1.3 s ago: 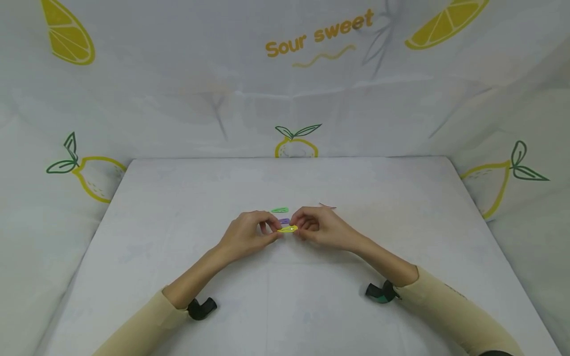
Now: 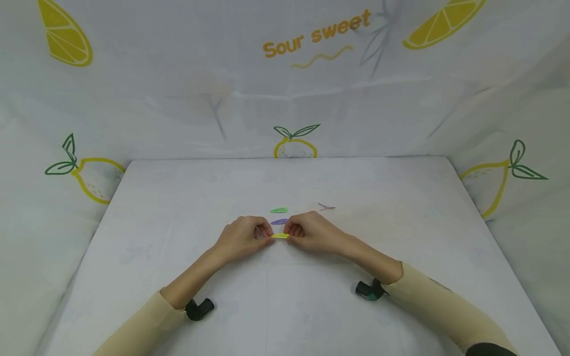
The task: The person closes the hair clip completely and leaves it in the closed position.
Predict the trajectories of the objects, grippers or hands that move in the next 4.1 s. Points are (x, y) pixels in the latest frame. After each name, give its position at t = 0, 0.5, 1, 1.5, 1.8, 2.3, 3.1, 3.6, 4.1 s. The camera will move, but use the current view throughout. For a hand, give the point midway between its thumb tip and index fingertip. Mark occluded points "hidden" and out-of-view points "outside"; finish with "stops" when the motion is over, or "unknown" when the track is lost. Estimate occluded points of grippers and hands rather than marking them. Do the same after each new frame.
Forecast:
left hand: (279, 241) (278, 241) (278, 242) (277, 242) (278, 242) (280, 243) (290, 235) (299, 232) (306, 229)
right hand: (294, 240) (293, 241) (295, 241) (295, 240) (295, 240) (296, 238) (311, 227) (322, 222) (322, 218)

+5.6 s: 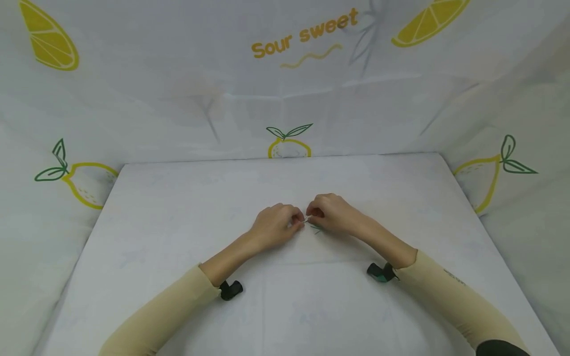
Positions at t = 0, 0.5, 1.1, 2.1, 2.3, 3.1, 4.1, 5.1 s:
white snap hair clip: (307, 221) (307, 220) (303, 216) (294, 212) (294, 212) (291, 208) stops
left hand: (310, 225) (305, 222) (303, 222) (294, 217) (294, 216) (293, 210) stops
right hand: (316, 219) (317, 220) (315, 218) (305, 215) (305, 214) (303, 212) (301, 216) (302, 210)

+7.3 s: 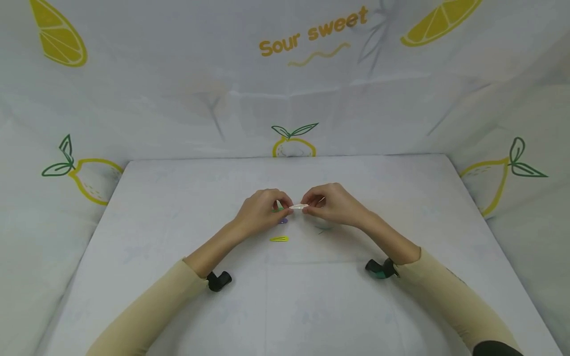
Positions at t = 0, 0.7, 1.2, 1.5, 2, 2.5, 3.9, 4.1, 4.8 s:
left hand: (299, 211) (300, 210) (300, 211) (300, 211) (299, 211) (300, 211) (318, 226) (322, 231) (324, 233)
right hand: (311, 211) (313, 207) (311, 208) (311, 208) (311, 209) (311, 209) (326, 218) (329, 224) (336, 231)

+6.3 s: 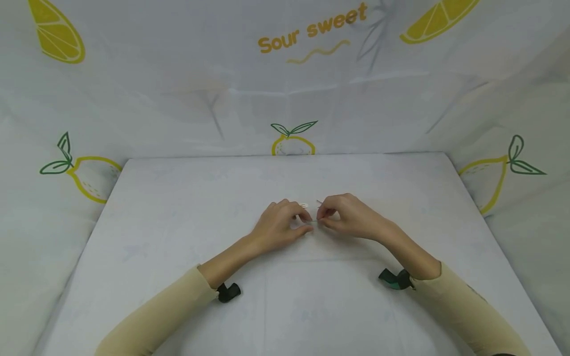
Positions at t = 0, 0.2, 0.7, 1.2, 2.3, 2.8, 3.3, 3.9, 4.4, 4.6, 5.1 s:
light blue snap hair clip: (315, 221) (315, 220) (310, 217) (308, 216) stops
left hand: (317, 227) (316, 226) (311, 221) (309, 219) (307, 218) (308, 220) (306, 220) stops
right hand: (328, 223) (326, 222) (323, 220) (321, 220) (323, 218) (321, 219) (319, 218) (318, 219) stops

